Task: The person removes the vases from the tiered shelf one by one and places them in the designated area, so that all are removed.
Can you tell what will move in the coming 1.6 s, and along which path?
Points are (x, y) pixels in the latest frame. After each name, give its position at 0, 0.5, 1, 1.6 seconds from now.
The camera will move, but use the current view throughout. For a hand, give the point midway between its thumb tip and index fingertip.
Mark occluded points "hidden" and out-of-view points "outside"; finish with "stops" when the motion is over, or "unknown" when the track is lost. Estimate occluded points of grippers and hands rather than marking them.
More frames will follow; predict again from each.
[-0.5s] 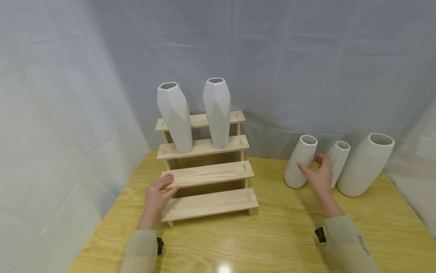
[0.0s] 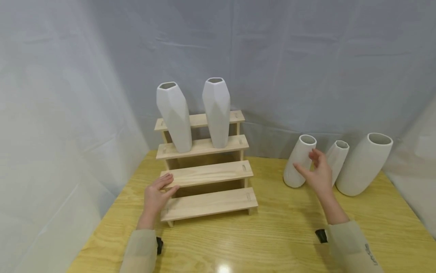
right hand: (296, 156) (281, 151) (258, 142) unknown

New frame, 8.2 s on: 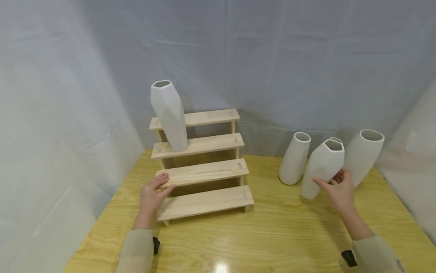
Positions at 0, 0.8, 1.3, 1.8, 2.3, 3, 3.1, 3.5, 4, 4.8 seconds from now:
white faceted vase: (322, 168) (343, 174) (350, 175) (350, 178) stops
right hand: (316, 172) (335, 175) (342, 177) (341, 178) (340, 178) (341, 180) (341, 180) (343, 179) (354, 172) (341, 163)

